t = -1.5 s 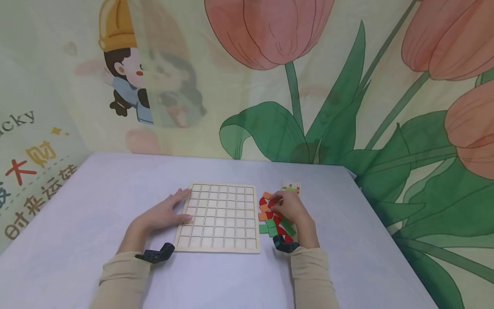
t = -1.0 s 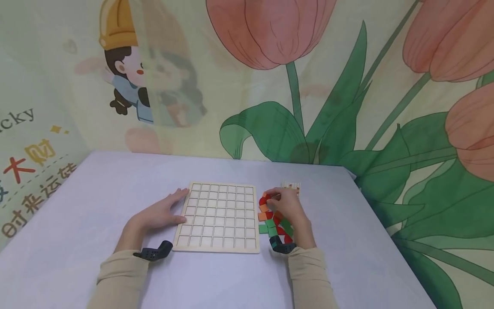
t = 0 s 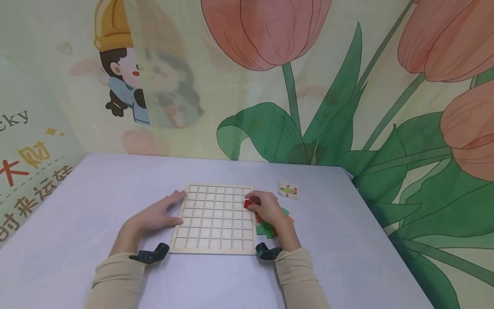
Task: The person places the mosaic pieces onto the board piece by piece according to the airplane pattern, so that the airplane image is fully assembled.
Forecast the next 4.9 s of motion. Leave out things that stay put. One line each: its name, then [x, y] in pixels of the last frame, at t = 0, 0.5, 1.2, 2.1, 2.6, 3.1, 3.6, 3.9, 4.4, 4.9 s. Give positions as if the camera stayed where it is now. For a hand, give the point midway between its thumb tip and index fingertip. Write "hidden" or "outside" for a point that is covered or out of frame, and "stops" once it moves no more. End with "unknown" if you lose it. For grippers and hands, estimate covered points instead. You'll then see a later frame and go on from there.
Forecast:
right hand: [245, 204] [244, 204] [244, 206] [245, 206] [245, 207] [246, 206] [247, 206] [247, 207] [255, 216] [256, 219]

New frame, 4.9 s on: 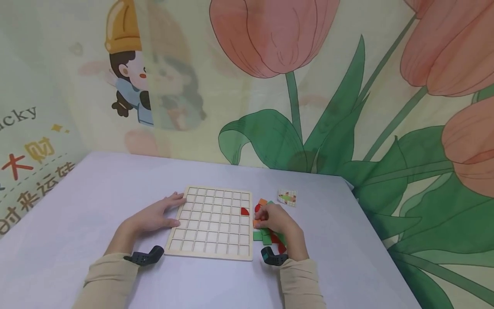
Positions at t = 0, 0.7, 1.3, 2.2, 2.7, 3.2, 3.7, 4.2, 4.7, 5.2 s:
orange square tile: [257, 223] [257, 221] [257, 217] [246, 217] stops
right hand: [254, 224] [255, 221] [254, 217] [245, 217] [244, 218] stops

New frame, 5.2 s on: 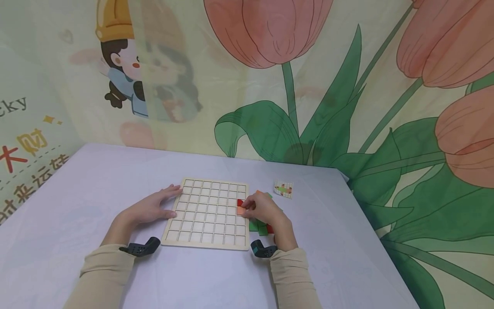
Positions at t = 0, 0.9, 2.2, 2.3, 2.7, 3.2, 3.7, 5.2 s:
right hand: [240, 213] [240, 213] [241, 213] [241, 211] [262, 207] [269, 208] [258, 211] [261, 210]

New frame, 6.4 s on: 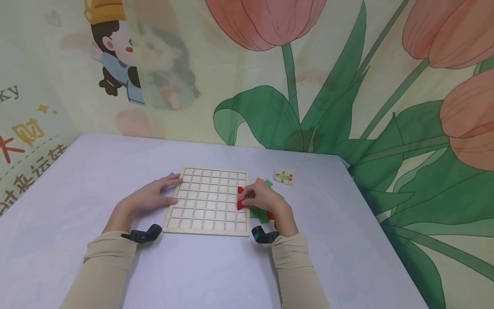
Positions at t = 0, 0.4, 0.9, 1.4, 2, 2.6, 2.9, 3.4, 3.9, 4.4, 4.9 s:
right hand: [240, 204] [239, 207] [238, 208] [238, 209] [240, 208] [239, 206] [240, 205] [239, 199] [239, 200] [251, 193] [278, 199]

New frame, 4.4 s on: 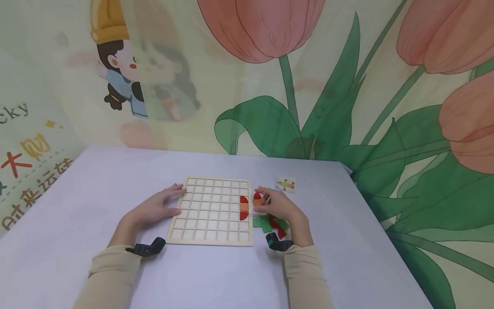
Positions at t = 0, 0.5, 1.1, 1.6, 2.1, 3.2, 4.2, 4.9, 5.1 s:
right hand: [253, 201] [281, 207] [285, 213] [281, 207] [280, 206] [274, 203] [268, 191] [256, 202] [255, 203]

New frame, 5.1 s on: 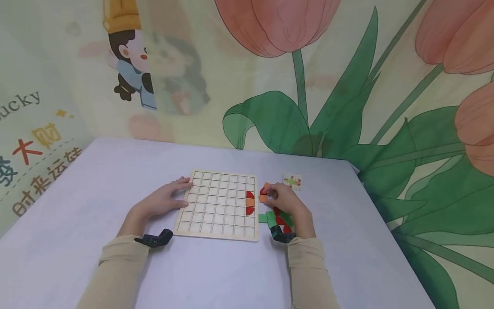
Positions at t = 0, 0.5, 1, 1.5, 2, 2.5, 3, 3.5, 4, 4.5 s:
orange square tile: [263, 199] [264, 199] [264, 199] [262, 198] [251, 199] [242, 206] [240, 211] stops
right hand: [262, 199] [262, 201] [261, 201] [260, 200] [249, 202] [240, 208] [239, 214] stops

